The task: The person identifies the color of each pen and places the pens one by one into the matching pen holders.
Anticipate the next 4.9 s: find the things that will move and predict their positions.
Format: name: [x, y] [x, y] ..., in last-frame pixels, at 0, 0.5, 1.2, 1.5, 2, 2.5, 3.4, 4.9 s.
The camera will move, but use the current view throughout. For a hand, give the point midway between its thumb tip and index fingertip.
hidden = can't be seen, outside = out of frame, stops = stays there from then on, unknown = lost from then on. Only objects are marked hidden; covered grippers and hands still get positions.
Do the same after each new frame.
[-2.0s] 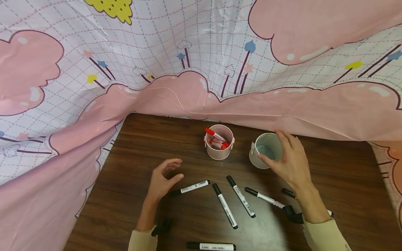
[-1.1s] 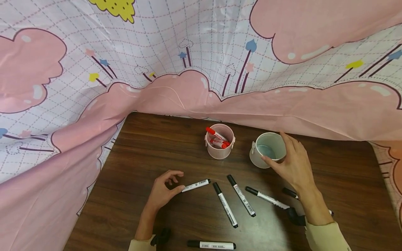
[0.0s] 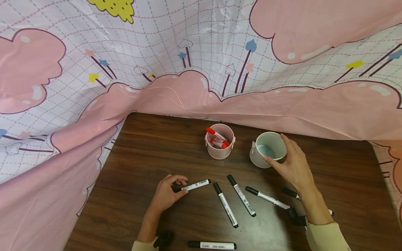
white marker with black cap: [193, 187] [192, 186] [185, 180] [183, 179] [186, 176] [193, 169] [204, 158] [223, 143]
left hand: [191, 184] [192, 186] [186, 179] [184, 178] [185, 175] [192, 168] [203, 159] [222, 143]

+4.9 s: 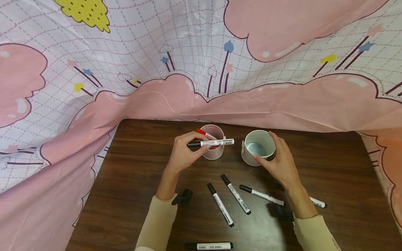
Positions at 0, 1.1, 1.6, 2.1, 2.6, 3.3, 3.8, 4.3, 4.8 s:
white marker with black cap: [211, 143] [234, 136] [241, 135] [253, 139] [255, 143] [255, 149] stops
left hand: [211, 143] [234, 136] [239, 134] [253, 138] [256, 141] [260, 137] [260, 142] [250, 152] [240, 165]

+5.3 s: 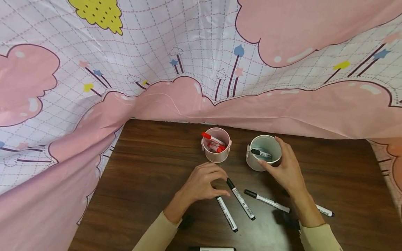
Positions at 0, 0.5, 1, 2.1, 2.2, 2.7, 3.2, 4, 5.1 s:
white marker with black cap: [225, 210] [225, 210] [225, 210] [226, 209] [225, 208] [224, 203] [222, 194] [226, 179] [236, 158]
left hand: [232, 186] [224, 191] [224, 196] [222, 199] [222, 199] [220, 196] [217, 190] [220, 175] [231, 156]

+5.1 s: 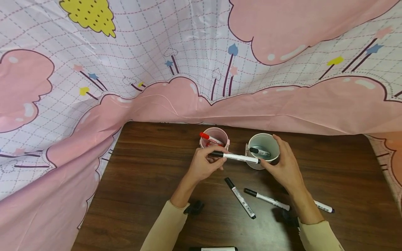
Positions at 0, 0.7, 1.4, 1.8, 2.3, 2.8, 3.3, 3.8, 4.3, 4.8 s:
white marker with black cap: [234, 157] [240, 149] [246, 145] [250, 144] [253, 141] [255, 140] [261, 154] stops
left hand: [229, 155] [233, 149] [240, 145] [244, 143] [247, 140] [251, 139] [257, 139] [255, 139] [254, 154] [250, 161]

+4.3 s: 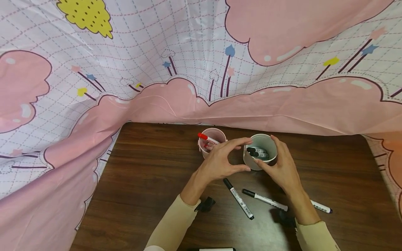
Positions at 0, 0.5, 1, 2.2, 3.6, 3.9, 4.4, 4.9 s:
left hand: [252, 154] [248, 162] [244, 168] [233, 178] [221, 194] [219, 195] [213, 201] [208, 207]

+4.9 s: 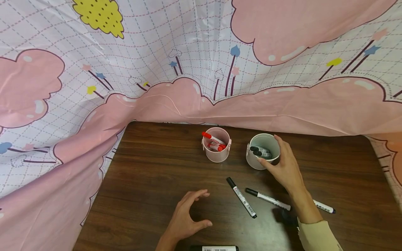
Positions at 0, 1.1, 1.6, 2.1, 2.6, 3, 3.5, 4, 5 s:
white marker with black cap: [214, 248] [214, 248] [214, 248] [216, 247] [216, 238] [213, 228] [213, 224] [215, 217] [218, 206]
left hand: [212, 205] [211, 222] [214, 229] [217, 239] [216, 235] [214, 225] [215, 221] [217, 216] [219, 205]

